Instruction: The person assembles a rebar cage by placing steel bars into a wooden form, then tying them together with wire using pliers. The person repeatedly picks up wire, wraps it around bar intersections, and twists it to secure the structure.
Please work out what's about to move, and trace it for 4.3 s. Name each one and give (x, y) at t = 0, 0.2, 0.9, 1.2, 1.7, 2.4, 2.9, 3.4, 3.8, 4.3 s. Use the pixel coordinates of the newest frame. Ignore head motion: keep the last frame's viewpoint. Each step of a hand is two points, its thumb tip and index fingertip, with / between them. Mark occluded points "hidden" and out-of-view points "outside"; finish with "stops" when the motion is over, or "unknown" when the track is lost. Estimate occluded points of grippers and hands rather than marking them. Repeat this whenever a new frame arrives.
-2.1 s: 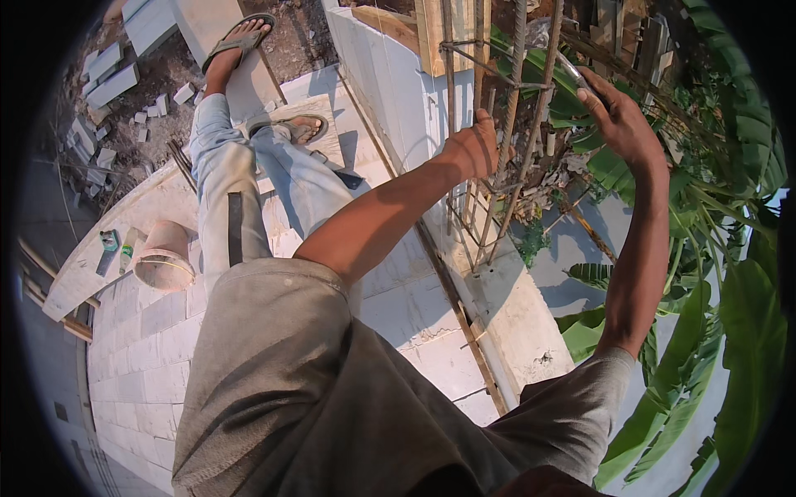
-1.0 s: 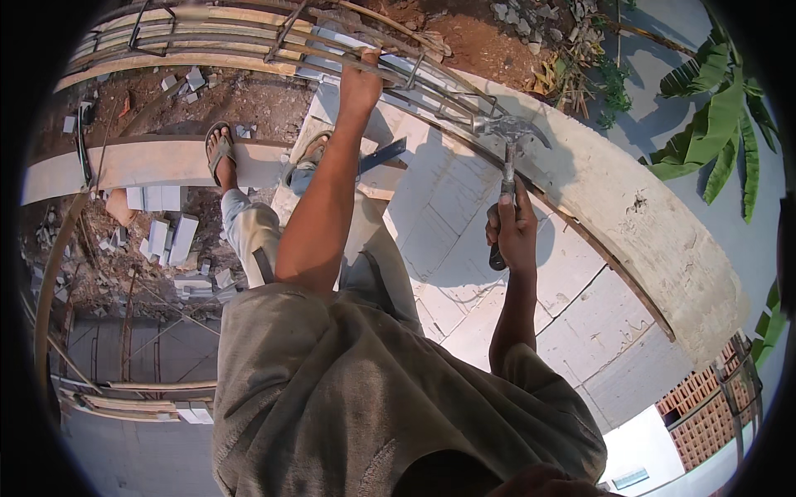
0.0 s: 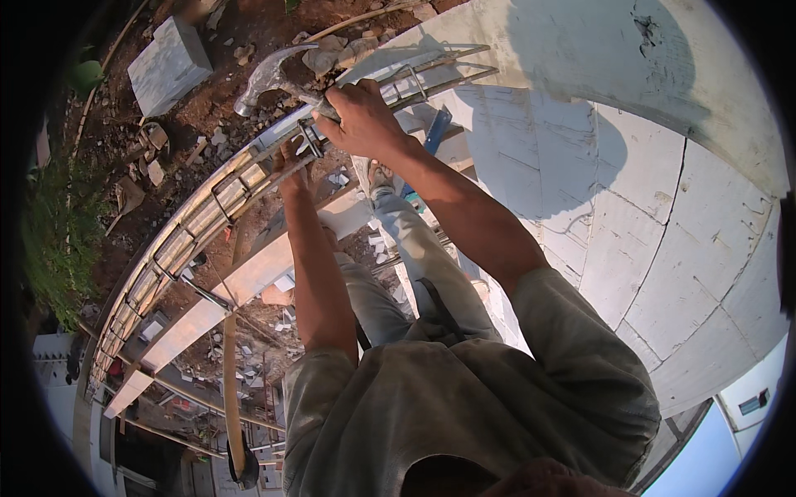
claw hammer: (305, 94) (292, 105) (338, 97) (371, 237) (399, 248) (409, 228) stops
short steel rebar rod: hidden hidden hidden hidden hidden hidden (410, 249) (421, 256) (430, 254) (440, 248)
left hand: (282, 142)/(290, 141) (293, 192)/(285, 191) (241, 190)/(205, 172) (223, 187)/(193, 179) (169, 182)/(140, 172) (189, 182)/(164, 167) (154, 149)/(132, 123) (174, 169)/(147, 142) (189, 194)/(148, 148) (435, 270)/(443, 250)
right hand: (314, 119)/(329, 106) (312, 129)/(327, 115) (339, 138)/(359, 124) (361, 256)/(370, 248) (386, 251)/(385, 254) (412, 261)/(411, 261) (394, 258)/(391, 261) (401, 260)/(392, 259) (411, 263)/(398, 265) (422, 255)/(419, 248)

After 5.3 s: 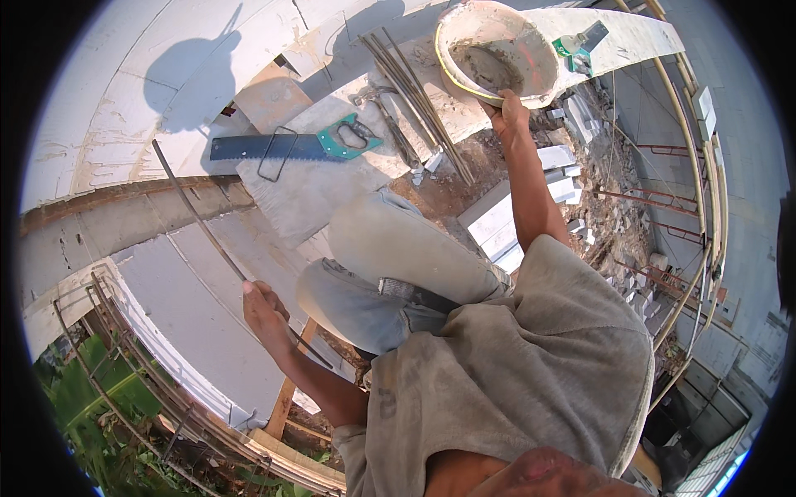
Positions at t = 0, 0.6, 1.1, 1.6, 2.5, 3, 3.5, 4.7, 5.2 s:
short steel rebar rod: (231, 263) (274, 281) (291, 275) (289, 274) (355, 126) (385, 126) (392, 125) (399, 123) (388, 128)
left hand: (243, 282)/(268, 294) (281, 309)/(299, 320) (296, 305)/(312, 319) (295, 302)/(308, 316) (350, 140)/(341, 148) (402, 116)/(394, 118) (403, 121)/(394, 123) (407, 125)/(396, 128) (403, 127)/(392, 132)
right hand: (501, 89)/(495, 91) (482, 75)/(471, 62) (482, 84)/(476, 80) (471, 90)/(465, 90) (499, 49)/(489, 40) (494, 80)/(489, 55) (487, 76)/(488, 54) (501, 70)/(502, 53) (487, 74)/(497, 52)

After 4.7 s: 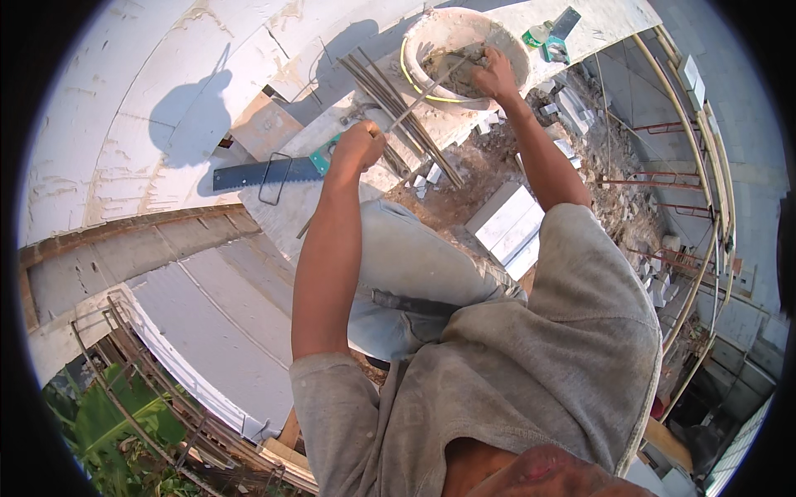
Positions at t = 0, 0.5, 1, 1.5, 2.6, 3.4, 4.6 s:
right hand: (471, 70)/(470, 53) (458, 76)/(465, 53) (462, 99)/(460, 94) (456, 95)/(451, 96) (462, 83)/(452, 57) (467, 77)/(464, 53) (459, 75)/(473, 53)

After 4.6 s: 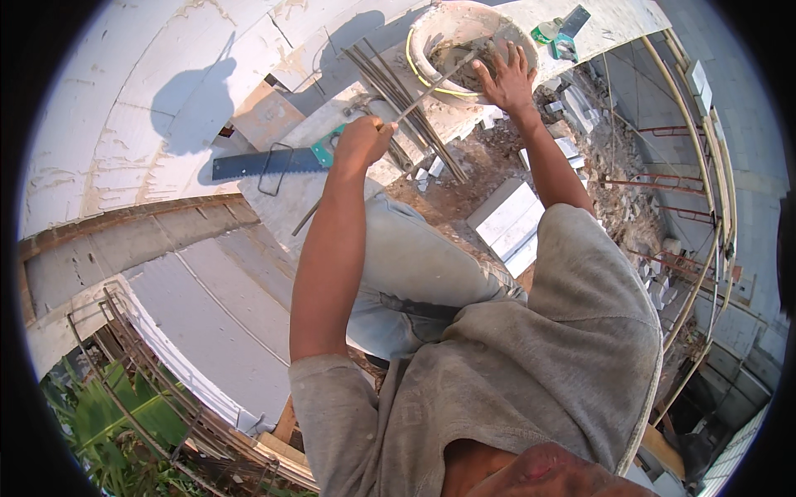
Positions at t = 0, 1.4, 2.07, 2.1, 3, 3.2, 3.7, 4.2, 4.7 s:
short steel rebar rod: (379, 137) (382, 140) (370, 119) (361, 118) (193, 378) (256, 420) (278, 457) (210, 420) (187, 394)
left hand: (395, 125)/(377, 139) (403, 140)/(381, 140) (383, 95)/(377, 114) (375, 94)/(371, 113) (263, 418)/(259, 414) (342, 454)/(340, 452) (369, 483)/(372, 480) (266, 461)/(266, 464) (224, 437)/(220, 438)
right hand: (469, 69)/(483, 48) (464, 100)/(481, 66) (481, 96)/(496, 85) (478, 98)/(492, 85) (167, 362)/(175, 362) (217, 401)/(227, 398) (252, 454)/(261, 450) (170, 386)/(180, 382) (150, 365)/(156, 363)

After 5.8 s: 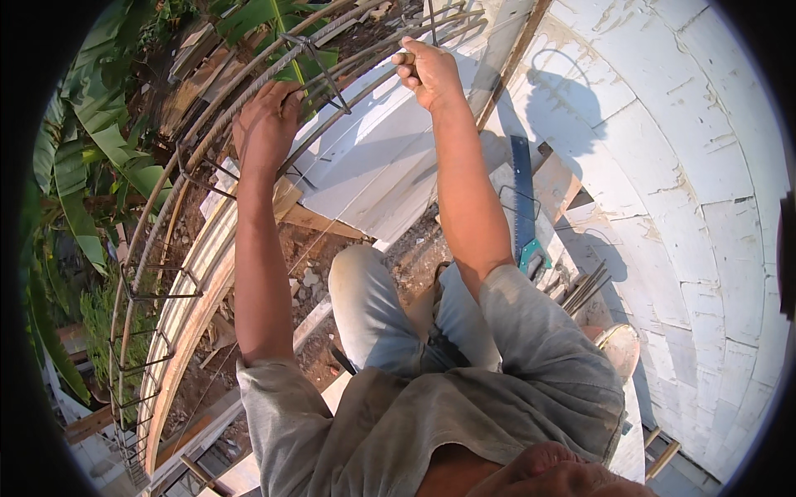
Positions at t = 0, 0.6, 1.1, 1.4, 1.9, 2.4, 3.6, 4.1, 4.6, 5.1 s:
claw hammer: hidden hidden hidden (544, 291) (555, 283) (568, 274) (225, 152) (336, 4) hidden (161, 106)
short steel rebar rod: (367, 91) (366, 89) (384, 72) (329, 101) (352, 89) (377, 88) (383, 82) (378, 108) (392, 81) (387, 70)
left hand: (294, 95)/(293, 85) (313, 96)/(306, 90) (327, 104)/(324, 95) (308, 83)/(304, 71) (310, 88)/(302, 82) (343, 100)/(341, 96) (349, 93)/(348, 82) (347, 120)/(347, 106) (358, 93)/(360, 103) (368, 85)/(367, 86)
right hand: (404, 41)/(401, 45) (392, 43)/(388, 49) (469, 56)/(465, 60) (563, 161)/(563, 158) (526, 301)/(543, 302) (560, 275)/(566, 281) (353, 81)/(359, 70) (384, 98)/(392, 107) (551, 46)/(554, 47) (232, 76)/(237, 70)

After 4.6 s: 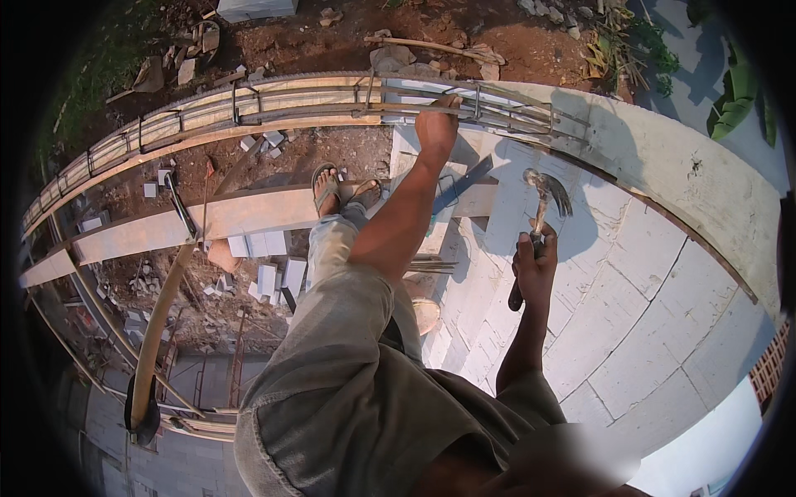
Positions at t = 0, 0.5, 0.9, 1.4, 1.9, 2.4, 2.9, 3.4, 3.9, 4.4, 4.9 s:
claw hammer: (539, 224) (401, 36) (382, 42) (351, 58) (348, 62) (358, 49) (354, 62) (351, 59) (347, 57) (353, 67) (504, 128)
left hand: (460, 101)/(454, 101) (469, 105)/(468, 104) (467, 105)/(459, 108) (474, 101)/(458, 108) (475, 97)/(461, 106) (474, 97)/(459, 107) (474, 98)/(458, 106) (480, 101)/(464, 109) (473, 100)/(460, 105) (474, 101)/(461, 101) (451, 94)/(448, 111)
right hand: (522, 235)/(529, 227) (438, 37)/(440, 16) (426, 39)/(424, 20) (399, 44)/(396, 41) (403, 39)/(403, 36) (392, 30)/(384, 29) (389, 41)/(389, 40) (389, 28)/(380, 31) (393, 35)/(385, 35) (394, 39)/(392, 36) (517, 156)/(520, 147)

